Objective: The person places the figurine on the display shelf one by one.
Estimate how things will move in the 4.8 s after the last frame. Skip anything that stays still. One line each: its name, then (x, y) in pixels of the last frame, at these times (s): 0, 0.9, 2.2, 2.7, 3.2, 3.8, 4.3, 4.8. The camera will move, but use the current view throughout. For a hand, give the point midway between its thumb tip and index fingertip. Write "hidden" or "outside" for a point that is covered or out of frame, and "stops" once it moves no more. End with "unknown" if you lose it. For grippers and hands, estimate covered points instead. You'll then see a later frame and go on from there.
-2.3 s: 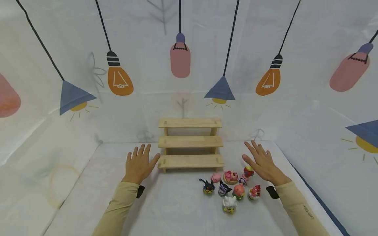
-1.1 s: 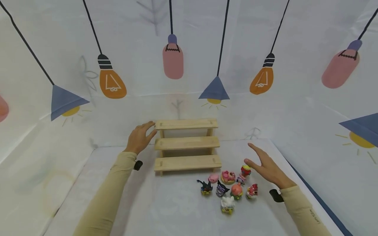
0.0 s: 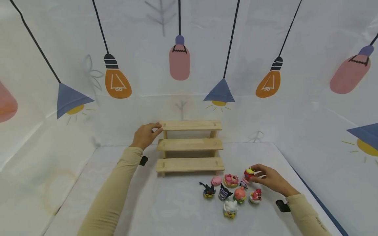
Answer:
red figurine with yellow hat: (249, 174) (248, 173) (212, 145) (191, 132) (178, 121) (172, 120) stops
right hand: (252, 176) (251, 174) (214, 147) (192, 131) (178, 120) (171, 118) (171, 120) (180, 121)

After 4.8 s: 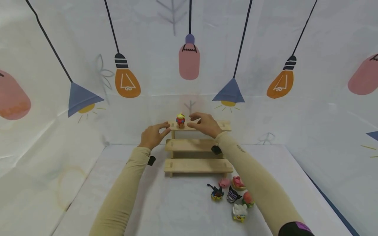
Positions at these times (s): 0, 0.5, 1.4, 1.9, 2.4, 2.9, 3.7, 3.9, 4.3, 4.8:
pink and white bear figurine with strawberry hat: (266, 201) (266, 201) (266, 201) (266, 201) (266, 201) (266, 201) (267, 202) (266, 203) (266, 203) (271, 193)
right hand: (188, 121) (201, 131) (237, 155) (263, 182) (274, 194) (273, 200) (270, 203) (269, 204) (270, 204) (276, 194)

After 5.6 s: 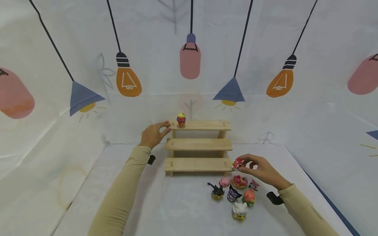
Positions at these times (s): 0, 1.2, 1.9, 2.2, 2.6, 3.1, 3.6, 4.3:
pink and white bear figurine with strawberry hat: (237, 164) (201, 125) (200, 120) stops
right hand: (240, 167) (203, 125) (201, 119) (202, 119) (201, 119) (203, 120) (212, 122) (234, 147)

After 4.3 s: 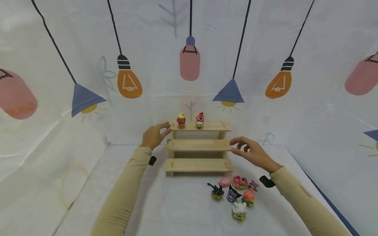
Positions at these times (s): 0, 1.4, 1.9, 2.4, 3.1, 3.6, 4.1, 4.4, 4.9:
small pink and purple figurine: (253, 185) (253, 185) (252, 184) (253, 183) (253, 179) (246, 170) (234, 162) (226, 153) (220, 134)
right hand: (233, 148) (257, 186) (255, 187) (255, 186) (256, 181) (249, 172) (236, 164) (228, 154) (221, 134)

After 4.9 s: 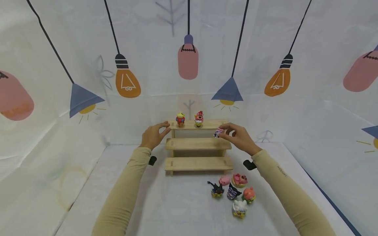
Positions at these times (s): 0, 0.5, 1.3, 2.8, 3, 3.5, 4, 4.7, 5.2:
small pink and purple figurine: (219, 132) (213, 123) stops
left hand: (170, 127) (170, 127) (170, 127) (170, 129) (169, 131) (171, 146) (170, 148) stops
right hand: (220, 133) (214, 122) (213, 120) (241, 142) (244, 150) (251, 166) (257, 181) (255, 195) (255, 197)

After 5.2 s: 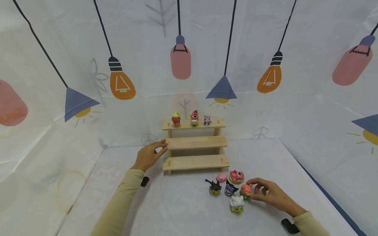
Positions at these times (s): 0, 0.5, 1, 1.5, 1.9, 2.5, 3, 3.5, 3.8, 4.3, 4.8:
coral pink figurine with green base: (246, 191) (246, 192) (251, 189) (251, 179) (245, 172) (227, 162) (211, 154) (195, 144) (184, 141) (179, 139) (179, 138)
right hand: (251, 193) (251, 193) (256, 190) (256, 180) (251, 173) (231, 164) (215, 155) (197, 144) (186, 141) (180, 138) (180, 138)

